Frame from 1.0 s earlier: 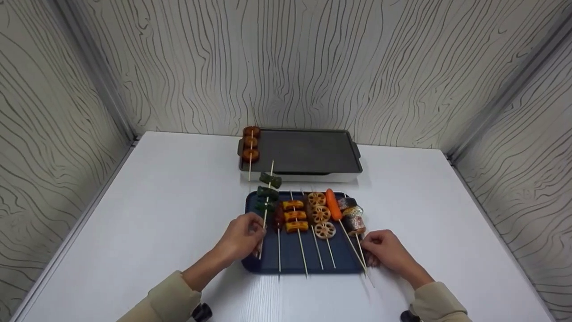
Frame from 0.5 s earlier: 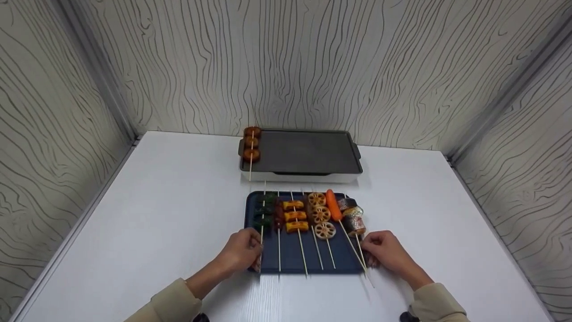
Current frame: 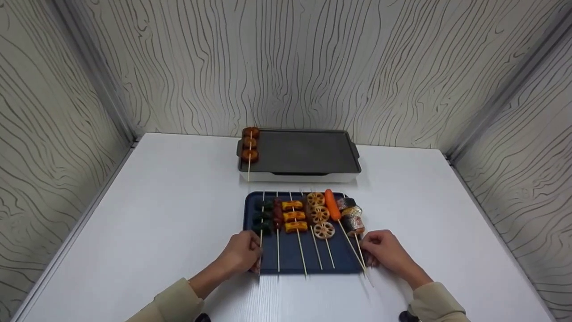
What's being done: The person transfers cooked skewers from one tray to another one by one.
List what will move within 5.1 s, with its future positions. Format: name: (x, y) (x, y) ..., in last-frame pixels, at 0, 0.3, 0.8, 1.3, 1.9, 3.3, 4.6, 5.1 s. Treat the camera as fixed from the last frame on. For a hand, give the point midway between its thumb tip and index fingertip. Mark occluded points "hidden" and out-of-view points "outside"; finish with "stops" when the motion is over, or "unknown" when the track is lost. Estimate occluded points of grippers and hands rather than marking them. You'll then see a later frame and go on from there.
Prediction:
brown mushroom skewer: (250, 145) (250, 145) (250, 145) (250, 145) (250, 145) (250, 145) (246, 138) (241, 153)
left hand: (270, 255) (271, 257) (273, 255) (273, 254) (273, 257) (250, 175) (255, 173) (249, 197)

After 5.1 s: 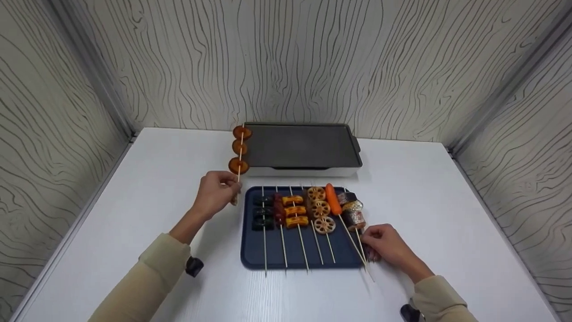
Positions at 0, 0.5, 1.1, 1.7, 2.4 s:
brown mushroom skewer: (240, 148) (239, 182) (241, 206) (246, 209) (245, 210)
left hand: (248, 192) (246, 230) (249, 256) (257, 256) (257, 257)

